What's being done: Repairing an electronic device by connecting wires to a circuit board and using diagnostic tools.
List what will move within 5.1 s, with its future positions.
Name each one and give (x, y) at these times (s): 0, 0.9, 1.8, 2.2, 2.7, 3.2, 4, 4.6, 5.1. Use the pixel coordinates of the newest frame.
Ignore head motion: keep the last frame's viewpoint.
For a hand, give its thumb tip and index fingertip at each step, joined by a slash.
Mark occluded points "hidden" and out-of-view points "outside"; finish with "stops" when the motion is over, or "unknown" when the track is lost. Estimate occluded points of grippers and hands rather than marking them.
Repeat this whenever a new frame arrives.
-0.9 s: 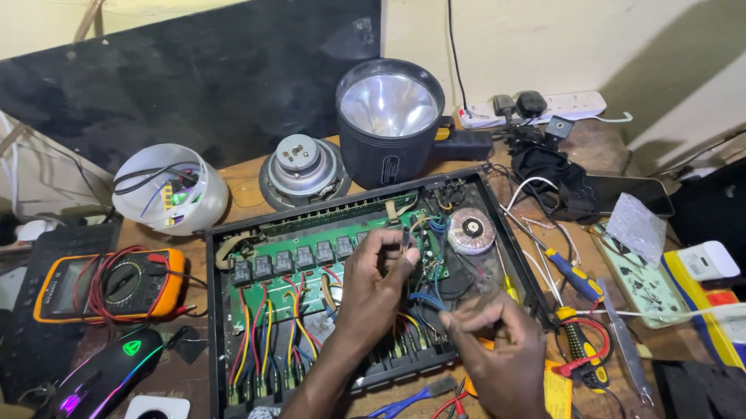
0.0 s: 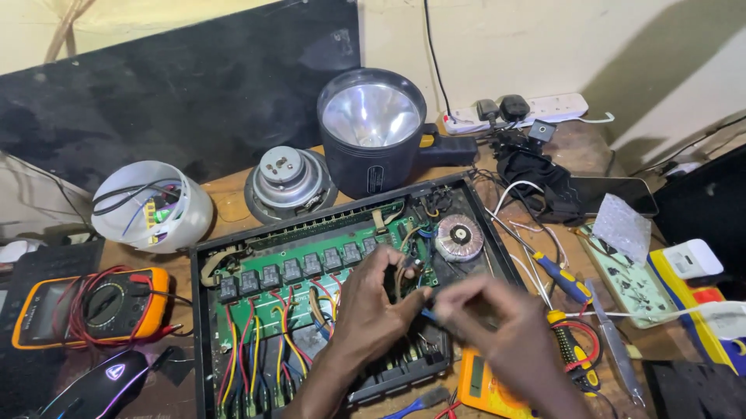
round toroidal transformer: (459, 239) (456, 240) (457, 236) (457, 236) (446, 243) (442, 243) (445, 244) (450, 241) (453, 240)
brown wire with black sleeve: (402, 274) (390, 267) (411, 276) (415, 281) (435, 268) stops
left hand: (427, 289)/(406, 278) (405, 276)/(402, 268) (422, 284)/(419, 280) (426, 282)/(423, 275) (425, 277)/(435, 263) (420, 275)/(422, 261) (424, 276)/(432, 264) (420, 273)/(428, 255) (425, 277)/(427, 250)
right hand: (445, 304)/(447, 306) (441, 259)/(451, 212) (443, 279)/(441, 275) (469, 247)/(482, 221) (450, 209)/(432, 193) (453, 214)/(450, 221) (440, 202)/(438, 203) (442, 203)/(442, 200) (444, 201)/(443, 198)

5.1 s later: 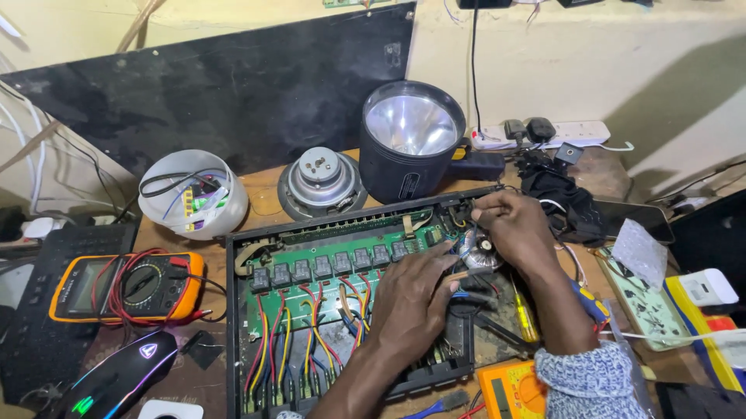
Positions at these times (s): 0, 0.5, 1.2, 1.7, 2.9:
brown wire with black sleeve: (462, 275) (459, 294) stops
left hand: (458, 282)/(459, 257) (450, 232)/(451, 209) (451, 234)/(447, 204) stops
right hand: (473, 213)/(473, 210) (474, 229)/(472, 228) (490, 235)/(484, 226) (480, 253)/(467, 237) (473, 247)/(466, 237)

